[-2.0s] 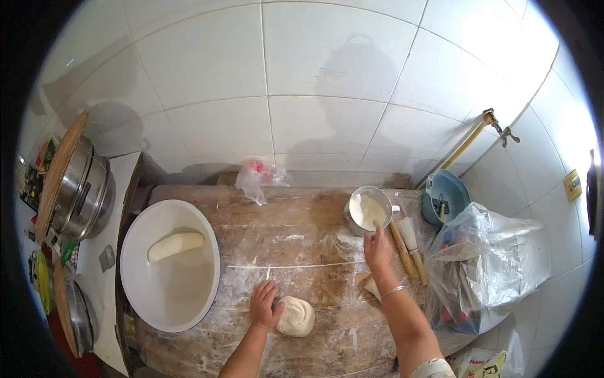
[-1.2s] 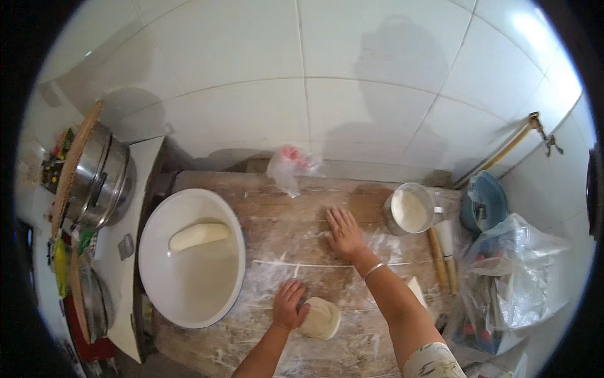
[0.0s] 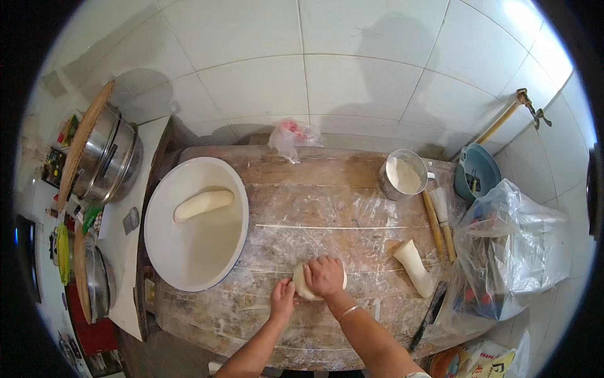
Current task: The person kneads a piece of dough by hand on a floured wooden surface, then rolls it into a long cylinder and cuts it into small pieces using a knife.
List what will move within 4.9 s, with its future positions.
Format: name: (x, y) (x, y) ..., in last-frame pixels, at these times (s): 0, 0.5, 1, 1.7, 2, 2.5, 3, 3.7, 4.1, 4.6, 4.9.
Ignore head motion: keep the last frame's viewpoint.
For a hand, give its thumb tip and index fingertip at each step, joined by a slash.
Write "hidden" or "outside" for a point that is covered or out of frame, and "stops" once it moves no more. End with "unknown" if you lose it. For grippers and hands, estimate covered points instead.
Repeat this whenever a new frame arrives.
piece of white dough: (316, 282) (318, 285) (330, 269) (334, 274) (318, 268) (315, 280) (306, 259) (304, 250) (298, 254) (300, 293) (309, 288)
left hand: (293, 283)/(291, 279) (311, 292)/(303, 277) (322, 268)/(320, 255) (323, 275)/(324, 259) (312, 284)/(308, 277) (316, 285)/(314, 274) (295, 265)/(291, 252) (289, 257)/(287, 241) (293, 266)/(283, 256) (304, 299)/(296, 287) (302, 289)/(288, 281)
right hand: (307, 268)/(311, 262) (320, 279)/(322, 271) (331, 241)/(338, 241) (335, 245)/(339, 249) (314, 251)/(318, 250) (316, 271)/(321, 266) (310, 227)/(312, 238) (310, 214)/(305, 228) (294, 245)/(299, 239) (307, 280)/(312, 275) (303, 277)/(306, 274)

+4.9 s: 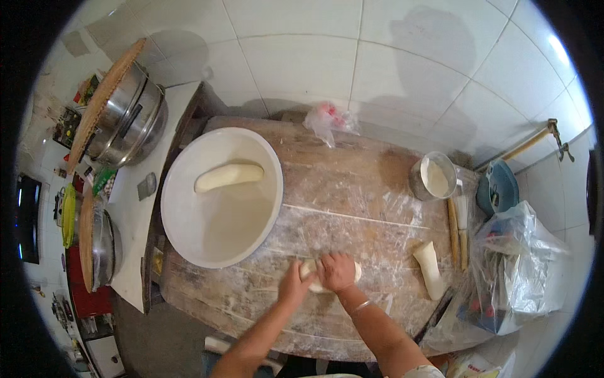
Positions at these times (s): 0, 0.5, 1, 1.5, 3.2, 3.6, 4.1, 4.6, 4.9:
piece of white dough: (327, 274) (328, 293) (340, 274) (343, 270) (378, 300) (372, 272) (381, 281) (367, 290) (369, 266)
left hand: (316, 274)/(302, 264) (323, 300)/(316, 288) (328, 272)/(325, 262) (344, 280)/(336, 274) (367, 297)/(377, 282) (371, 288)/(359, 270) (371, 295)/(362, 283) (360, 294)/(361, 276) (364, 272)/(357, 260)
right hand: (320, 263)/(323, 259) (330, 287)/(333, 284) (344, 242)/(344, 250) (348, 247)/(353, 250) (384, 290)/(384, 284) (386, 249)/(382, 259) (383, 256)/(385, 258) (375, 281)/(377, 278) (377, 241)/(380, 249)

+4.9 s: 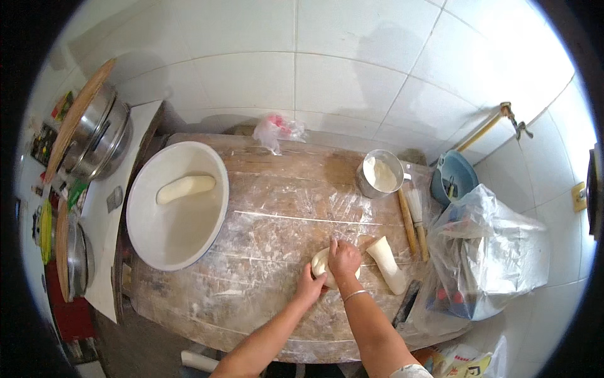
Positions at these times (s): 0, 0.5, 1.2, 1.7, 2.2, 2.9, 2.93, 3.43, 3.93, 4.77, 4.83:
piece of white dough: (327, 266) (306, 282) (284, 284) (285, 288) (291, 263) (290, 275) (289, 274) (298, 269) (298, 265) (299, 283) (301, 282)
left hand: (322, 273)/(315, 263) (295, 297)/(289, 284) (274, 295)/(267, 283) (282, 292)/(278, 275) (278, 268)/(272, 255) (281, 267)/(278, 251) (280, 265)/(278, 249) (286, 258)/(282, 246) (301, 262)/(288, 238) (315, 305)/(311, 284) (315, 300)/(310, 279)
right hand: (331, 242)/(336, 249) (296, 265)/(301, 263) (278, 269)/(279, 267) (283, 274)/(288, 272) (283, 239)/(289, 244) (289, 259)/(292, 257) (289, 256)/(292, 256) (280, 261)/(285, 255) (282, 257)/(287, 242) (310, 297)/(315, 279) (311, 296)/(317, 278)

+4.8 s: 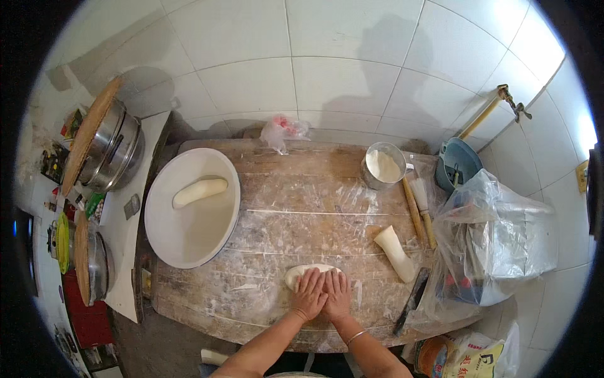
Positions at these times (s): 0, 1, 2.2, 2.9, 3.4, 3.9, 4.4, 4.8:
piece of white dough: (312, 275) (320, 253) (317, 278) (313, 273) (317, 281) (315, 293) (317, 269) (314, 270)
left hand: (326, 292)/(321, 272) (309, 235)/(297, 222) (318, 281)/(309, 256) (328, 261)/(319, 238) (329, 293)/(318, 265) (314, 293)/(305, 271) (318, 248)/(309, 228) (325, 279)/(319, 258)
right hand: (322, 288)/(327, 271) (301, 243)/(308, 224) (300, 279)/(305, 256) (320, 259)/(328, 242) (320, 284)/(325, 264) (304, 289)/(311, 270) (326, 237)/(337, 221) (320, 282)/(335, 260)

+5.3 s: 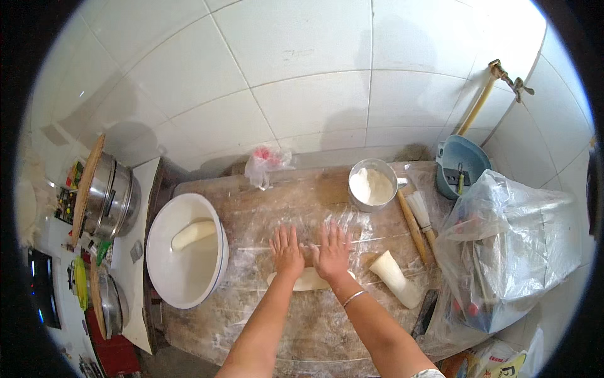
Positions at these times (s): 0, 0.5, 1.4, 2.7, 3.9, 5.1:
piece of white dough: (311, 279) (314, 307) (203, 269) (197, 259) stops
piece of white dough: (394, 279) (394, 279) hidden (331, 315) (345, 319) (336, 308)
left hand: (307, 252)/(301, 233) (305, 326)/(301, 305) (178, 286)/(172, 271) (323, 309)/(311, 298) (339, 325)/(339, 313) (333, 313)/(326, 300)
right hand: (308, 250)/(321, 229) (306, 325)/(313, 299) (225, 276)/(225, 257) (349, 327)/(357, 311) (348, 305)/(351, 303) (339, 288)/(344, 291)

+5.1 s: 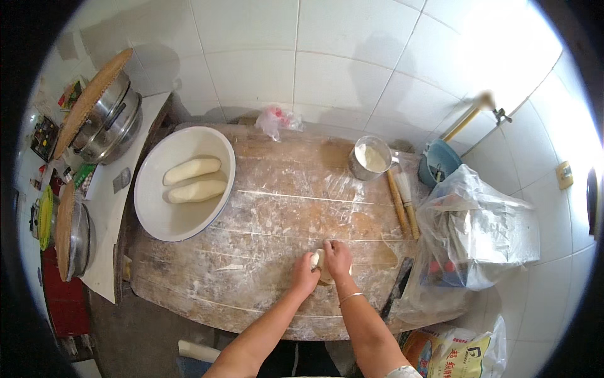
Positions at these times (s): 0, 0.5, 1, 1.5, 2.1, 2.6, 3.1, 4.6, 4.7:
piece of white dough: (322, 264) (322, 269) (326, 281) (321, 260) (312, 253) (319, 273) (329, 281) (325, 269) (325, 266)
left hand: (317, 269)/(311, 256) (313, 283)/(298, 270) (320, 287)/(319, 274) (313, 263)/(313, 252) (317, 263)/(304, 252) (307, 283)/(297, 270) (322, 290)/(323, 272) (317, 282)/(310, 269) (317, 280)/(311, 268)
right hand: (327, 244)/(329, 249) (322, 250)/(326, 251) (327, 270)/(330, 267) (335, 234)/(331, 242) (319, 229)/(321, 239) (306, 252)/(311, 253) (331, 271)/(331, 265) (319, 248)/(322, 246) (318, 244)/(321, 243)

